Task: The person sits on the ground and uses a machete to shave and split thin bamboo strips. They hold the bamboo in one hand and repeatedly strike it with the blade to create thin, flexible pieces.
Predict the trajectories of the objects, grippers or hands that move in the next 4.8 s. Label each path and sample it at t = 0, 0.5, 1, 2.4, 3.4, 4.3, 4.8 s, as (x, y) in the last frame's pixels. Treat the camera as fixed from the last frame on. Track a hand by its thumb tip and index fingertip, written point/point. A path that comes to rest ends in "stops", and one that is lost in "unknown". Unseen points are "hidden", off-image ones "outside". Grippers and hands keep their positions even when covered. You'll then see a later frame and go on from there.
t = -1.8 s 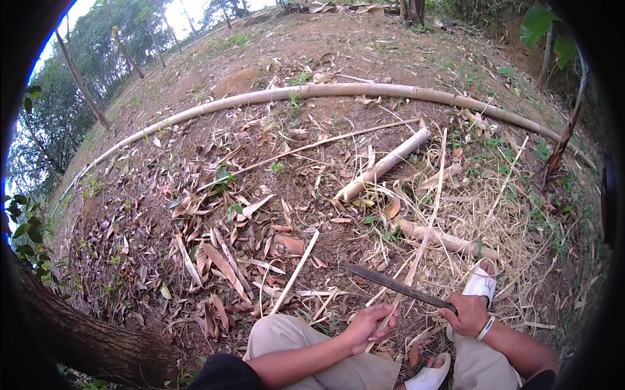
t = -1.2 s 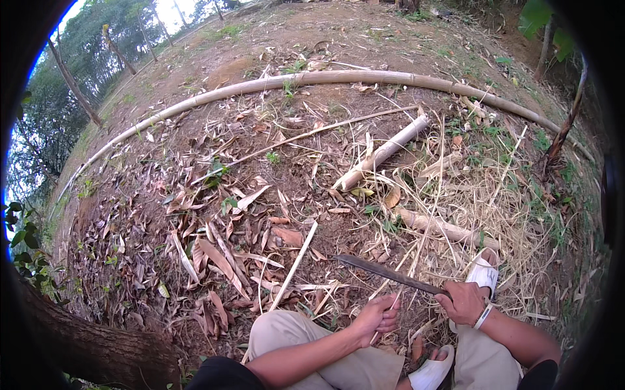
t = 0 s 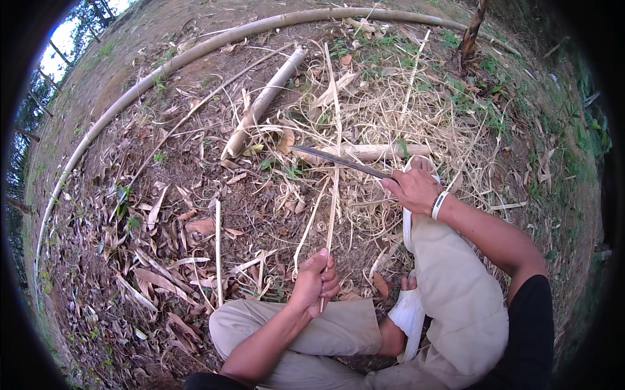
machete: (352, 165) (313, 200) (308, 244) (369, 139) (302, 256) (319, 226) (332, 171)
long thin bamboo strip: (337, 171) (327, 178) (319, 178) (370, 166) (308, 184) (310, 188) (316, 183)
right hand: (381, 192)/(396, 192) (360, 210)/(375, 208) (355, 227)/(372, 218) (384, 161)/(399, 174) (351, 254)/(366, 239) (372, 227)/(388, 211) (375, 179)/(392, 174)

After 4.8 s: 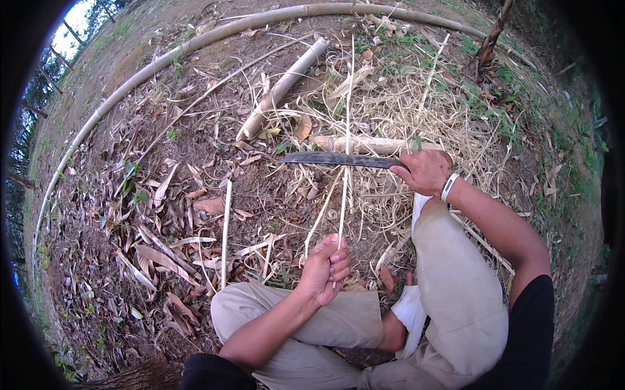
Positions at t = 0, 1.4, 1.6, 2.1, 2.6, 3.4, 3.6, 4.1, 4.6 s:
machete: (350, 160) (362, 151) (367, 162) (369, 192) (374, 183) (410, 148) (443, 66) outside (299, 35)
long thin bamboo strip: (347, 161) (295, 116) (187, 97) (140, 171) (133, 181) stops
short hollow bamboo tube: (281, 88) (281, 88) (281, 88) (281, 88) (283, 85) (259, 85) (258, 76) (295, 121) (281, 128)
left hand: (336, 235)/(342, 243) (323, 234)/(330, 242) (273, 211)/(278, 218) (207, 207)/(193, 211) (240, 142)/(235, 138) (208, 7)/(204, 35) outside/(177, 14) outside/(254, 40) (220, 18)/(205, 40)
right hand: (391, 171)/(408, 169) (405, 182)/(416, 183) (411, 189)/(421, 188) (406, 203)/(420, 197) (411, 199)/(423, 195) (427, 180)/(434, 180) (464, 149)/(464, 149) (425, 96)/(424, 104) (391, 150)/(396, 135)

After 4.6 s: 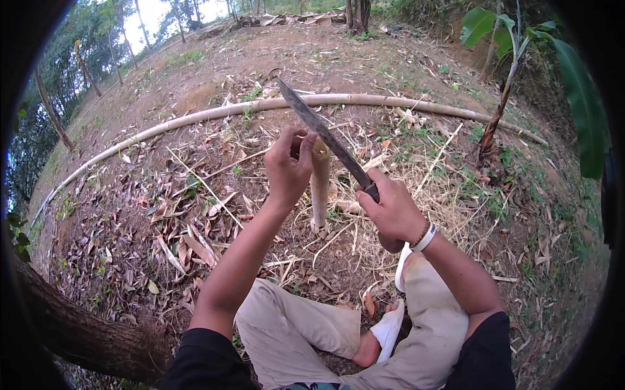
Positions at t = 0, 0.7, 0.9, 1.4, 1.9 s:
machete: (337, 148) (455, 71) (328, 145) (363, 118) (532, 121)
short hollow bamboo tube: (319, 185) (317, 187) (323, 189) (339, 167) (377, 29)
left hand: (312, 134)/(304, 140) (308, 144)/(306, 142) (312, 147)/(310, 145) (246, 131)/(249, 127) (231, 209)/(233, 208)
right hand: (362, 194)/(367, 190) (401, 129)/(401, 127) (360, 190)/(365, 183) (386, 178)/(389, 180) (532, 65)/(515, 57)

